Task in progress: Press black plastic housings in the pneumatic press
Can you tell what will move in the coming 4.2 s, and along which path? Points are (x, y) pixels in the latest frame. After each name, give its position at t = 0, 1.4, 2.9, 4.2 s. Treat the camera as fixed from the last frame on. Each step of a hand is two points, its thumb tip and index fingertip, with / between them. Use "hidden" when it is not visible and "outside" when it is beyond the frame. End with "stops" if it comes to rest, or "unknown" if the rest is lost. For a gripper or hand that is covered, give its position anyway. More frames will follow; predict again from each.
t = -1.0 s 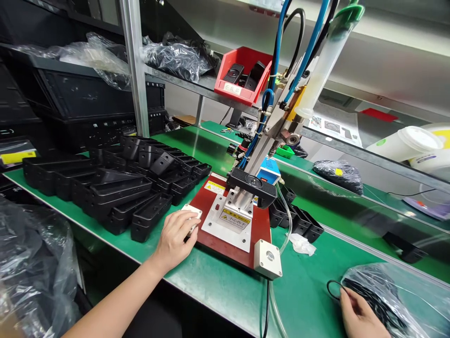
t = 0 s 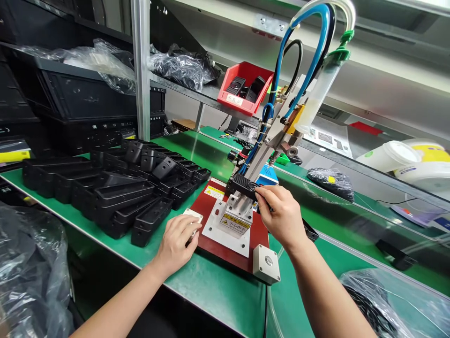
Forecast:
right hand: (258, 195)/(255, 192) (263, 240)/(261, 225) (285, 272)/(282, 273) (284, 270)/(281, 273)

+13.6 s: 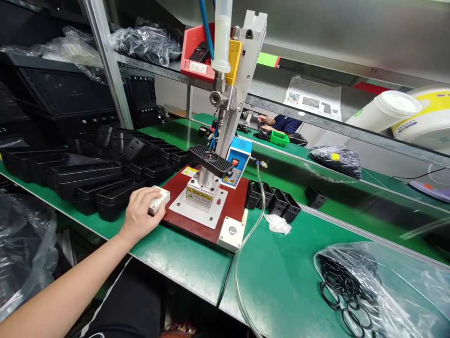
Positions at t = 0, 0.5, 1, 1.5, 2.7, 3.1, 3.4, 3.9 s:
black plastic housing body: hidden hidden outside (224, 241) (185, 229) (205, 162) (214, 153) (212, 154)
left hand: (161, 204)/(162, 196) (162, 204)/(162, 196) (161, 206)/(160, 196) (156, 222)/(149, 218) (169, 202)/(181, 206) (187, 139)/(198, 143) (202, 132)/(211, 141) (197, 133)/(210, 141)

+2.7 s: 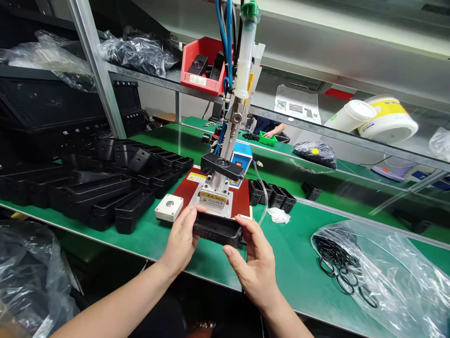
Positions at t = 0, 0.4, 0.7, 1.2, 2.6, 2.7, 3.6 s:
black ribbed housing cover: (221, 167) (221, 167) (221, 167) (224, 169) (212, 190) (213, 213) (249, 242)
black plastic housing body: (217, 228) (226, 169) (227, 160) (226, 161) (214, 177) (215, 201) (262, 237)
left hand: (197, 207)/(205, 209) (209, 151)/(216, 153) (214, 142)/(221, 148) (211, 144)/(220, 149) (195, 158)/(206, 163) (204, 196)/(210, 191) (261, 251)/(252, 238)
right hand: (227, 245)/(236, 219) (234, 183)/(237, 169) (232, 166)/(236, 153) (241, 162)/(236, 155) (241, 174)/(231, 169) (238, 192)/(226, 191) (263, 260)/(274, 223)

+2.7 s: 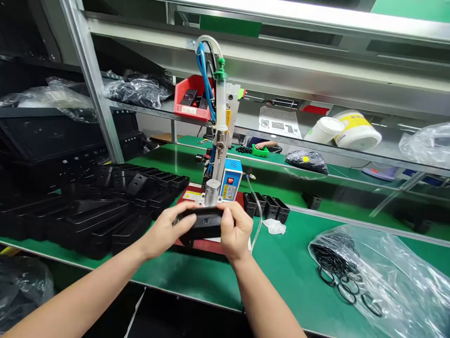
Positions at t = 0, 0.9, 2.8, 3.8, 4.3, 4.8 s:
black ribbed housing cover: (205, 231) (251, 259) hidden hidden hidden hidden
black plastic housing body: (206, 219) (250, 249) (251, 181) hidden hidden hidden
left hand: (195, 215)/(202, 209) (252, 264)/(245, 252) unknown
right hand: (225, 209)/(214, 209) (250, 272)/(260, 235) (250, 182)/(253, 184) unknown

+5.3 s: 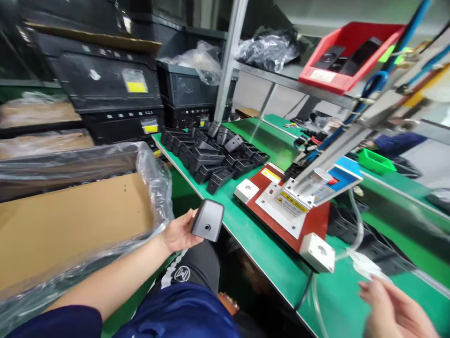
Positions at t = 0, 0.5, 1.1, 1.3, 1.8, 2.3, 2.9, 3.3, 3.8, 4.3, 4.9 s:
black L-shaped housing cover: (207, 221) (256, 272) (258, 286) (263, 283) (283, 297) (277, 285) (260, 266) (260, 265) (260, 265) (263, 265) (264, 264)
left hand: (196, 213)/(207, 217) (252, 278)/(258, 301) (254, 280)/(277, 336) (250, 269)/(274, 319) (262, 292)/(262, 318) (266, 292)/(258, 294) (253, 279)/(249, 246) (257, 281)/(253, 245) (258, 282)/(261, 249) (261, 283)/(265, 249) (264, 284)/(267, 249)

